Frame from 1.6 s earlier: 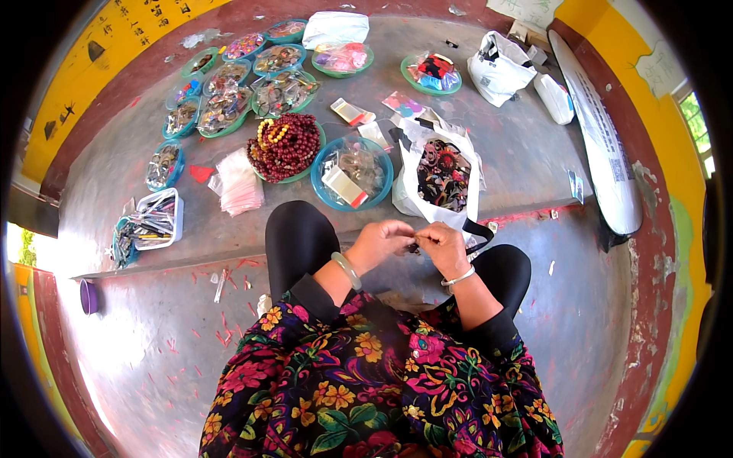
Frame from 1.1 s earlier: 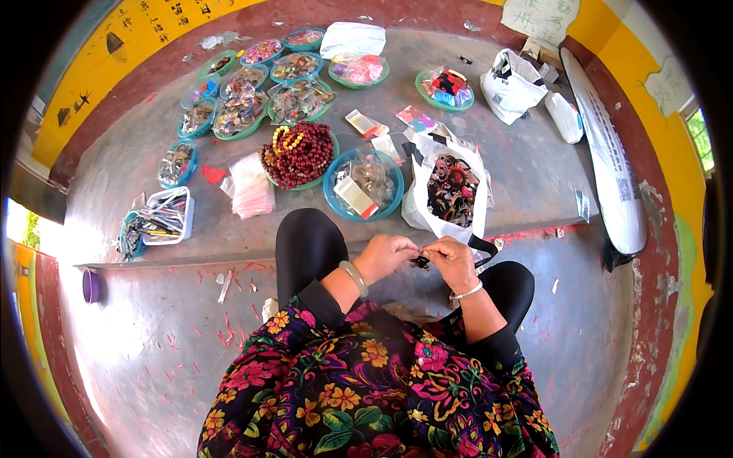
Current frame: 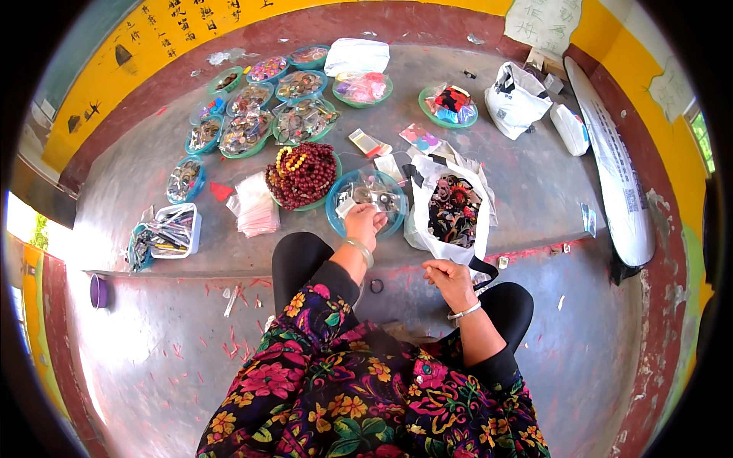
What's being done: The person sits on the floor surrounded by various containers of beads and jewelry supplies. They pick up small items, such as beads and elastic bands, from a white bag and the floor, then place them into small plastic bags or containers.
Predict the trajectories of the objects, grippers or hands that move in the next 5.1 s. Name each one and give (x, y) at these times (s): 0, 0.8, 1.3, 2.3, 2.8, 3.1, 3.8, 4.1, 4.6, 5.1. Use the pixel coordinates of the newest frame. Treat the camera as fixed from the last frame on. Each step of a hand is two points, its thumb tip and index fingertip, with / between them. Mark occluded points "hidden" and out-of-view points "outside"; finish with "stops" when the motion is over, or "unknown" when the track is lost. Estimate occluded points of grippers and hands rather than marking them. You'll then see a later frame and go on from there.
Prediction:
stack of small plastic bags with red strip: (347, 207) (355, 218) (360, 217) (403, 293) (402, 291) (399, 290) (402, 285) (402, 284) (406, 283) (376, 257)
single small clear plastic bag: hidden hidden hidden hidden hidden hidden hidden hidden (436, 267) (480, 261)
left hand: (373, 206)/(373, 204) (352, 221)/(342, 219) (355, 216)/(355, 217) (402, 283)/(410, 275) (402, 284)/(408, 273) (401, 281)/(406, 273) (408, 290)/(413, 269) (409, 289)/(414, 271) (408, 293)/(415, 274) (379, 259)/(382, 248)
right hand: (429, 269)/(424, 266) (428, 276)/(421, 274) (422, 278)/(417, 277) (417, 270)/(425, 277) (418, 272)/(428, 276) (411, 281)/(420, 279) (421, 268)/(424, 267) (426, 266)/(427, 268) (440, 258)/(440, 261) (475, 245)/(473, 250)

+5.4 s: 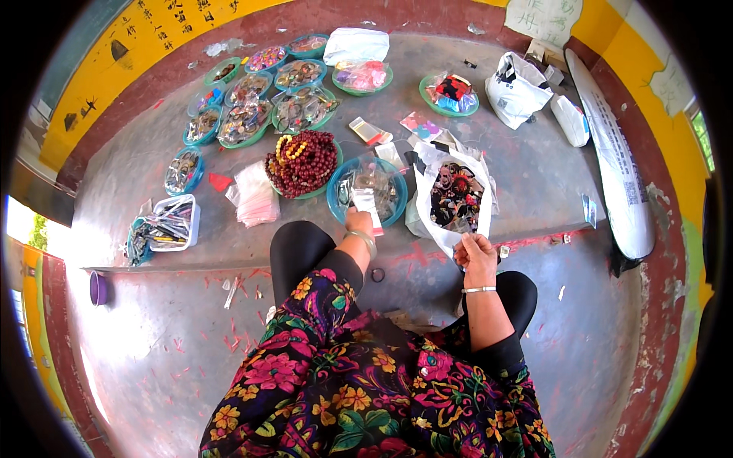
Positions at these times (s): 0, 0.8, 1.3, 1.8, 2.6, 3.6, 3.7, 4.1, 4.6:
single small clear plastic bag: (476, 246) (437, 250) (403, 255) (418, 263) (425, 260) (420, 256) (421, 260) (422, 264) (424, 256)
left hand: (367, 212)/(369, 200) (425, 256)/(432, 249) (395, 241)/(403, 240) (411, 257)/(417, 254) (414, 261)/(419, 254) (411, 258)/(419, 255) (412, 259)/(420, 259) (416, 262)/(419, 262) (414, 262)/(418, 248)
right hand: (467, 234)/(465, 240) (458, 238)/(458, 240) (421, 261)/(419, 255) (424, 261)/(424, 261) (424, 263)/(429, 263) (427, 258)/(432, 253) (424, 264)/(426, 262) (425, 269)/(424, 266) (424, 269)/(428, 268)

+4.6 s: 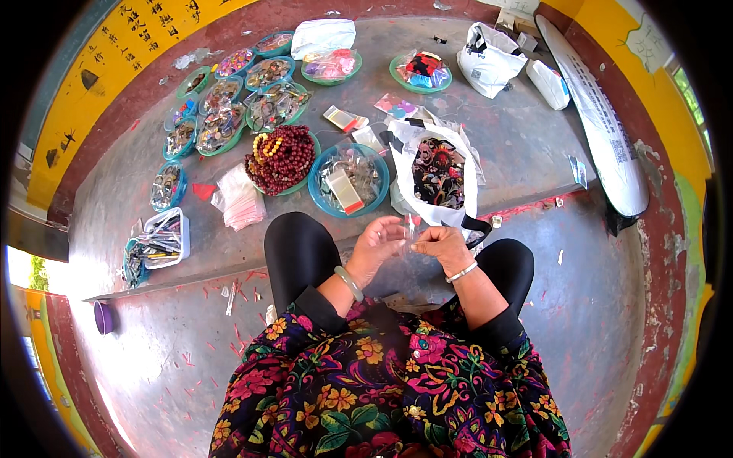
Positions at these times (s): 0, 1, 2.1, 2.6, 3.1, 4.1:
single small clear plastic bag: (411, 234) (403, 242) (406, 243) (410, 251) (410, 256) (393, 243)
left hand: (402, 241)/(403, 226) (394, 239)/(391, 236) (395, 236)/(399, 238) (402, 260)/(407, 249) (404, 262)/(410, 245) (386, 239)/(393, 238)
right hand: (413, 247)/(417, 246) (412, 242)/(413, 243) (416, 248)/(417, 245) (415, 252)/(410, 245) (414, 260)/(417, 260) (407, 249)/(401, 245)

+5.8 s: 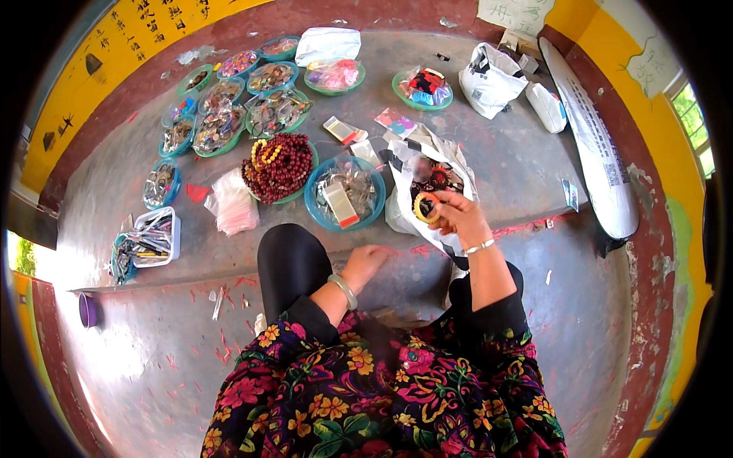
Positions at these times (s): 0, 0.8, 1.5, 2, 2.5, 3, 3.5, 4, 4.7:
orange and yellow coil hair ties: (426, 207) (400, 252) (398, 256) (397, 257) (397, 258) (397, 256) (399, 258) (402, 259) (406, 261)
left hand: (385, 252)/(394, 255) (389, 256)/(393, 260) (392, 256)/(400, 261) (392, 259)/(395, 264) (393, 257)/(400, 263) (397, 257)/(404, 261) (400, 262)/(404, 262) (397, 262)/(401, 261) (401, 271)/(408, 257)
right hand: (439, 204)/(433, 199) (412, 248)/(407, 241) (415, 258)/(400, 241) (413, 258)/(404, 248) (409, 261)/(408, 257) (415, 259)/(405, 253) (410, 265)/(403, 259) (415, 264)/(402, 247) (420, 257)/(411, 250)

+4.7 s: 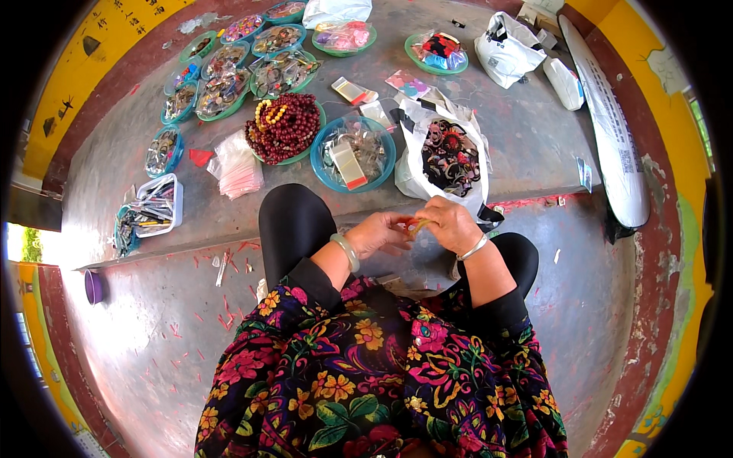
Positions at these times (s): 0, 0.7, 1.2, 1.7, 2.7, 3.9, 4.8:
left hand: (409, 237)/(417, 222) (411, 238)/(415, 232) (413, 239)/(418, 232) (407, 219)/(417, 222) (396, 210)/(407, 211) (403, 216)/(409, 202) (406, 217)/(397, 220)
right hand: (429, 223)/(420, 215) (428, 225)/(417, 214) (424, 227)/(414, 219) (422, 218)/(418, 209) (418, 218)/(415, 206) (416, 222)/(417, 212) (410, 212)/(415, 211)

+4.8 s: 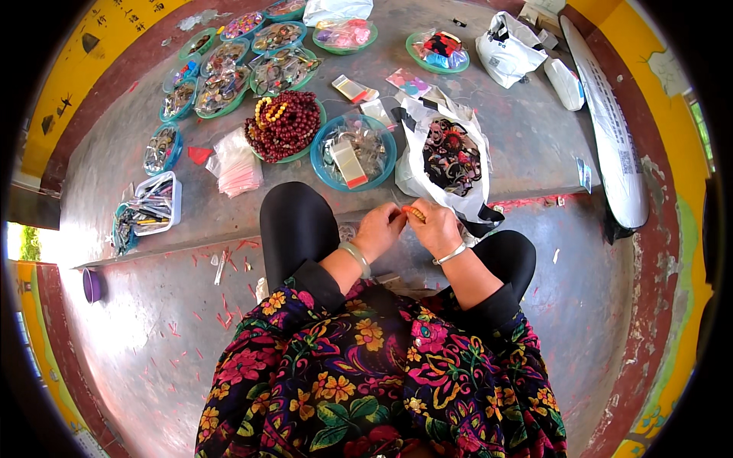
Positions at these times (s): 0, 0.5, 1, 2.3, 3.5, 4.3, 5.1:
orange and yellow coil hair ties: (413, 213) (411, 214) (410, 213) (414, 220) (414, 226) (416, 218) (404, 224)
right hand: (412, 211)/(417, 210) (411, 216)/(412, 202) (414, 224)/(408, 197) (420, 233)/(421, 202) (415, 227)/(421, 222) (419, 221)/(420, 214) (410, 225)/(406, 218)

